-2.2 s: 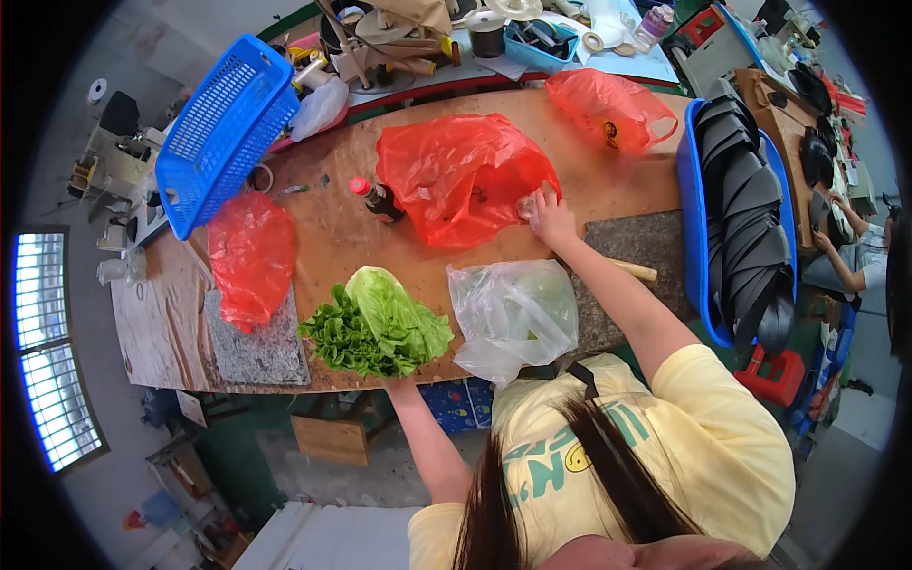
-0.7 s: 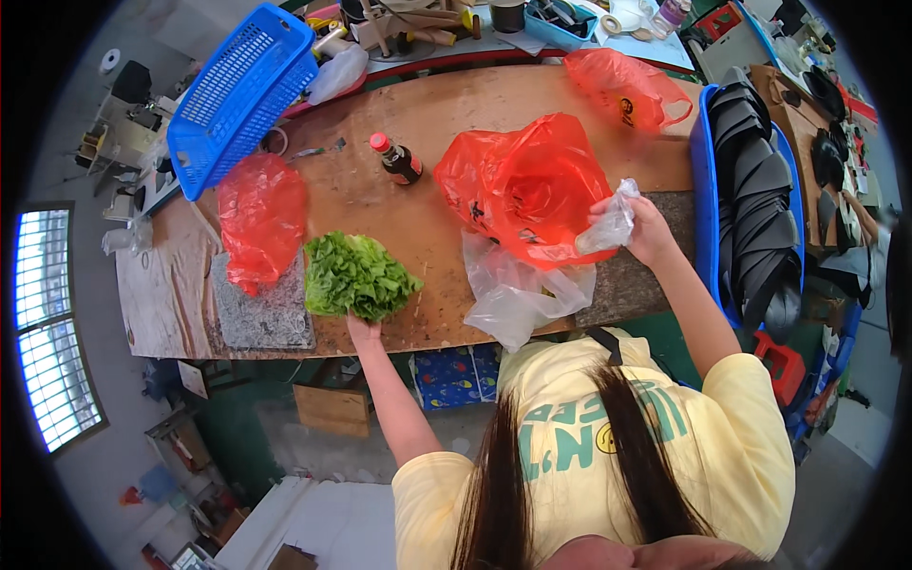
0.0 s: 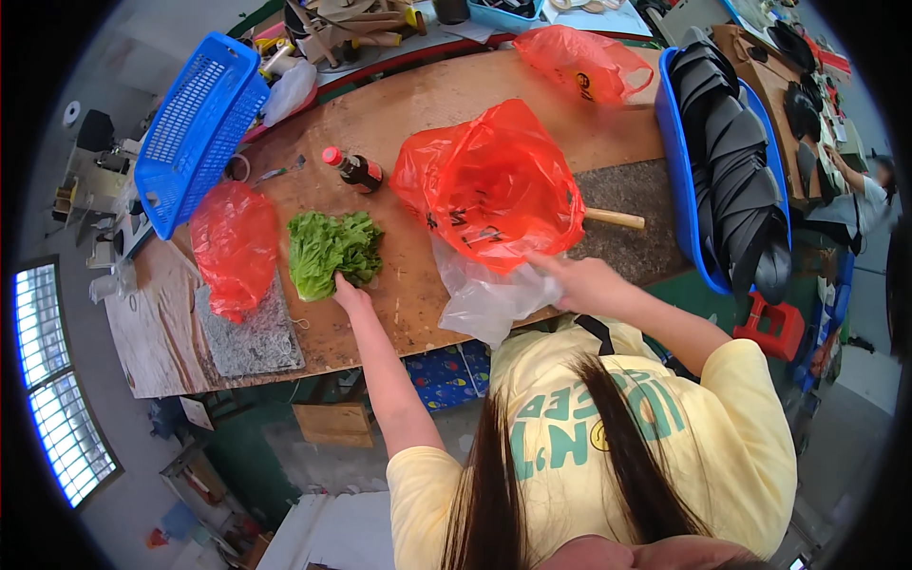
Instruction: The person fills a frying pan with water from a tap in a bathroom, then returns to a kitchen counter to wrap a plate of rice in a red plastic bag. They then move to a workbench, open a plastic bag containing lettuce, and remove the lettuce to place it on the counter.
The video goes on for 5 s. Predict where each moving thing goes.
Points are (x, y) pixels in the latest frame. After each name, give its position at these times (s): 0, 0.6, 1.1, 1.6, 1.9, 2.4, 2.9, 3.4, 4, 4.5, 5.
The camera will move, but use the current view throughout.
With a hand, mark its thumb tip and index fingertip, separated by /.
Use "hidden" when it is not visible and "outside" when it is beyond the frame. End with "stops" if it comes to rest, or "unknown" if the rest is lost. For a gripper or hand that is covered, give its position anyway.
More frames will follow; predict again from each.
large clear plastic bag: (492, 295) (509, 298) (513, 295) (525, 288) (512, 273) (503, 248) (503, 259) (495, 264) (500, 280) (500, 276) (490, 269)
smaller head of lettuce: (356, 254) (321, 307) (377, 322) stops
small crumpled clear bag: (585, 236) (585, 266) (585, 288) (619, 271) (621, 261) (623, 262) (628, 256) (624, 261) (613, 256) (616, 271) hidden
left hand: (334, 268)/(333, 267) (361, 287)/(358, 285) (497, 304)/(504, 286) (488, 310)/(503, 275) (552, 338)/(563, 325) (549, 262)/(544, 229) (505, 256)/(507, 232) (480, 260)/(488, 233) (517, 311)/(519, 293) (504, 246)/(495, 227) (501, 259)/(490, 242)
right hand: (559, 301)/(549, 273) (590, 301)/(584, 294) (600, 303)/(590, 295) (621, 272)/(616, 262) (621, 262)/(619, 251) (621, 262)/(620, 250) (625, 255)/(625, 246) (623, 259)/(621, 248) (615, 259)/(610, 246) (624, 273)/(604, 250) (519, 278)/(517, 274)

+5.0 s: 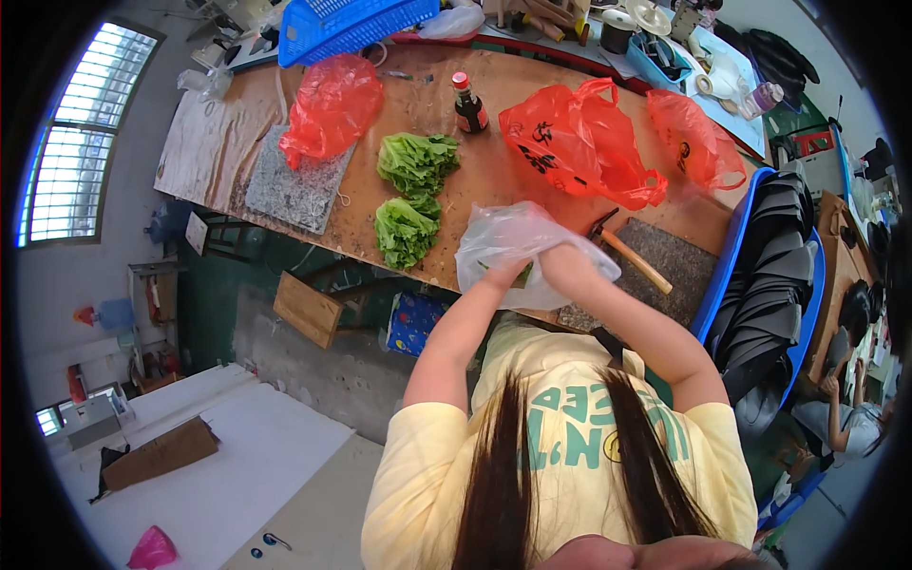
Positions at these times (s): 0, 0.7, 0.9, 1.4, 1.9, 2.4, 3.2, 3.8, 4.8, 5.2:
large red plastic bag with black print: (579, 141) (579, 141) (579, 141) (579, 141) (579, 141) (579, 141) (579, 141) (587, 138) (521, 53) (540, 81)
large clear plastic bag: (522, 252) (511, 251) (512, 252) (512, 247) (526, 253) (527, 250) (575, 259) (713, 79) (583, 59) (576, 57)
small crumpled clear bag: hidden hidden hidden hidden hidden hidden hidden (770, 120) (624, 89) (582, 87)
left hand: (536, 246)/(536, 226) (495, 269)/(488, 236) (495, 270)/(488, 235) (488, 274)/(497, 231) (523, 241)/(538, 226) (509, 236)/(521, 223) (598, 268)/(615, 256) (608, 152)/(597, 140) (558, 96)/(541, 59) (517, 186)/(489, 156)
right hand: (543, 259)/(543, 257) (551, 250)/(550, 246) (553, 254)/(554, 253) (577, 258)/(578, 256) (596, 270)/(594, 264) (596, 272)/(595, 269) (598, 274)/(592, 253) (750, 108)/(758, 99) (581, 74)/(580, 68) (580, 89)/(589, 66)

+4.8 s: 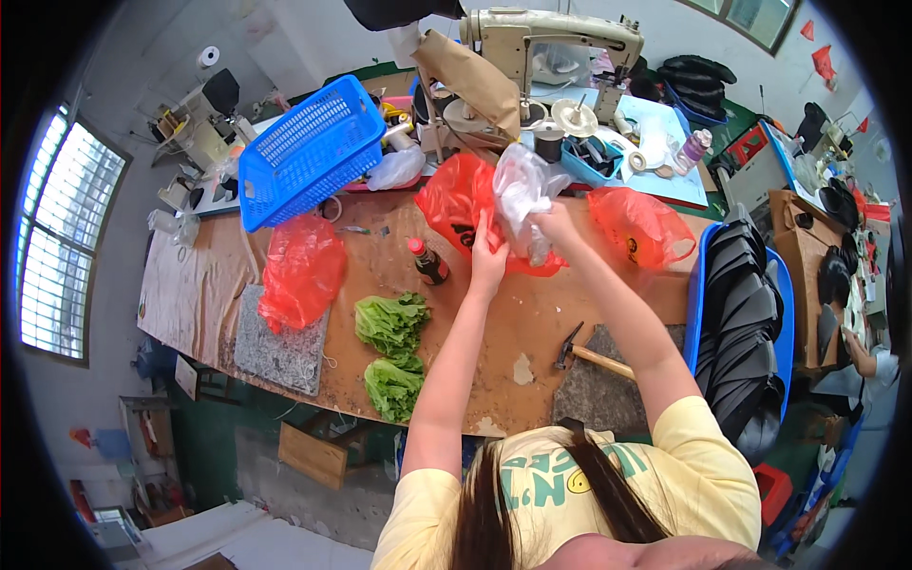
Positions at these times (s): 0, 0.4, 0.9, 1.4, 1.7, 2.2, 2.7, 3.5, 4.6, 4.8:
large red plastic bag with black print: (467, 202) (488, 231) (488, 231) (488, 231) (488, 231) (488, 231) (488, 231) (488, 231) (488, 231) hidden
large clear plastic bag: (524, 192) (518, 193) (551, 183) (551, 183) (551, 183) (551, 183) hidden hidden hidden hidden
larger head of lettuce: (390, 322) (390, 322) (390, 322) (393, 326) (383, 335) (429, 459) (395, 569) outside hidden hidden
smaller head of lettuce: (393, 388) (393, 388) (402, 382) (375, 376) (386, 362) (420, 494) outside hidden hidden hidden
small crumpled clear bag: (567, 226) (529, 228) (426, 314) (412, 305) (409, 329) (448, 468) outside outside (121, 489) (114, 506)
left hand: (509, 246)/(487, 210) (488, 336)/(457, 314) (396, 372)/(362, 385) (362, 384)/(364, 371) (367, 369)/(375, 354) (410, 492)/(399, 470) outside unknown
right hand: (526, 214)/(523, 207) (527, 231)/(531, 205) (423, 322)/(426, 307) (396, 318)/(404, 311) (397, 342)/(399, 333) (449, 478)/(441, 451) outside/(394, 564) outside (120, 484)/(119, 485) (114, 501)/(113, 503)

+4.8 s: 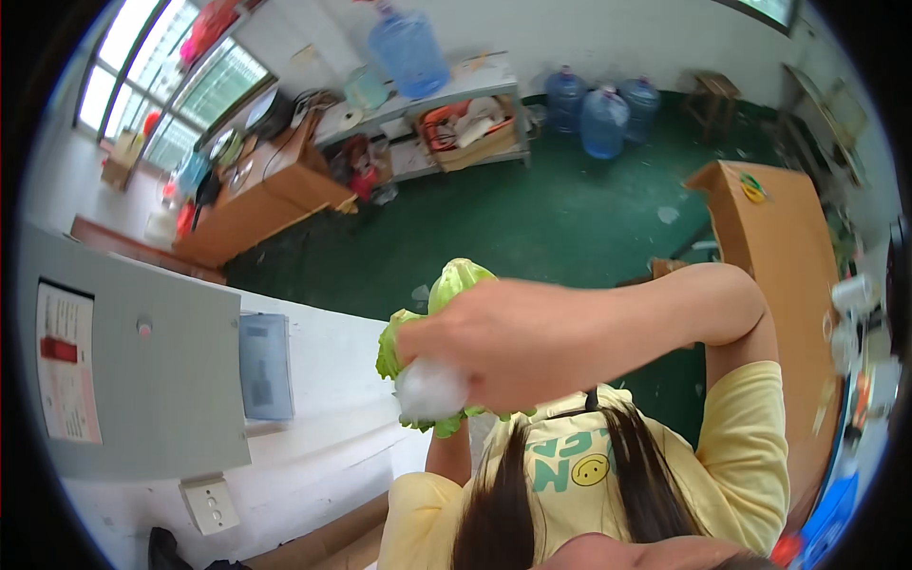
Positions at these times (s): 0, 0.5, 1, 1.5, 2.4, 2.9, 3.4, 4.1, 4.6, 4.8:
larger head of lettuce: hidden hidden hidden hidden hidden (171, 248) (182, 236) (202, 220) stops
smaller head of lettuce: hidden hidden hidden hidden hidden hidden (174, 245) (196, 228) stops
small crumpled clear bag: (432, 389) (305, 246) (272, 199) (259, 179) (202, 228) (179, 244) (190, 233) (205, 224) (206, 232) (210, 234)
right hand: (472, 384)/(433, 363) (311, 198)/(302, 212) (324, 213)/(315, 218) (255, 187)/(254, 196) (196, 233)/(199, 236) (173, 247)/(178, 245) (185, 236)/(191, 233) (201, 224)/(208, 219) (206, 231)/(209, 227) (210, 235)/(212, 230)

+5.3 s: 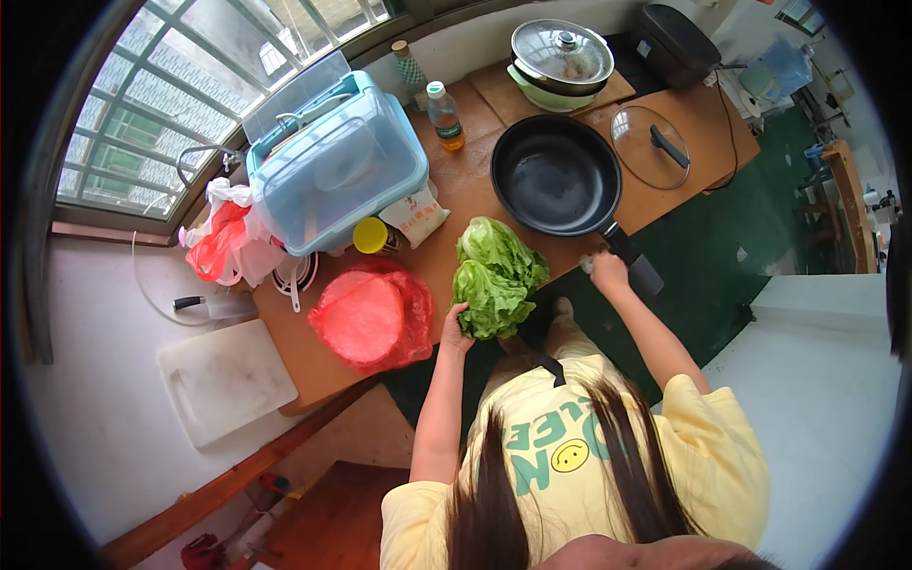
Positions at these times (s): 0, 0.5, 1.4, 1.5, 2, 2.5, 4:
smaller head of lettuce: (490, 299) (466, 309) (459, 291) (459, 292) (456, 300) stops
small crumpled clear bag: (587, 264) (545, 257) (688, 232) (680, 219) (632, 198) (642, 229) (296, 341)
black frying pan: (556, 175) (556, 175) (556, 175) (556, 175) (556, 175) (556, 175) (602, 219)
left hand: (466, 303)/(477, 292) (447, 310)/(448, 298) (451, 297)/(422, 285) (452, 300)/(420, 291) (609, 260)/(590, 264) (677, 245)/(639, 214) (368, 403)/(360, 413)
right hand: (597, 267)/(597, 257) (552, 259)/(550, 246) (685, 210)/(681, 207) (675, 200)/(672, 199) (632, 178)/(626, 183) (649, 214)/(639, 215) (626, 337)/(626, 329)

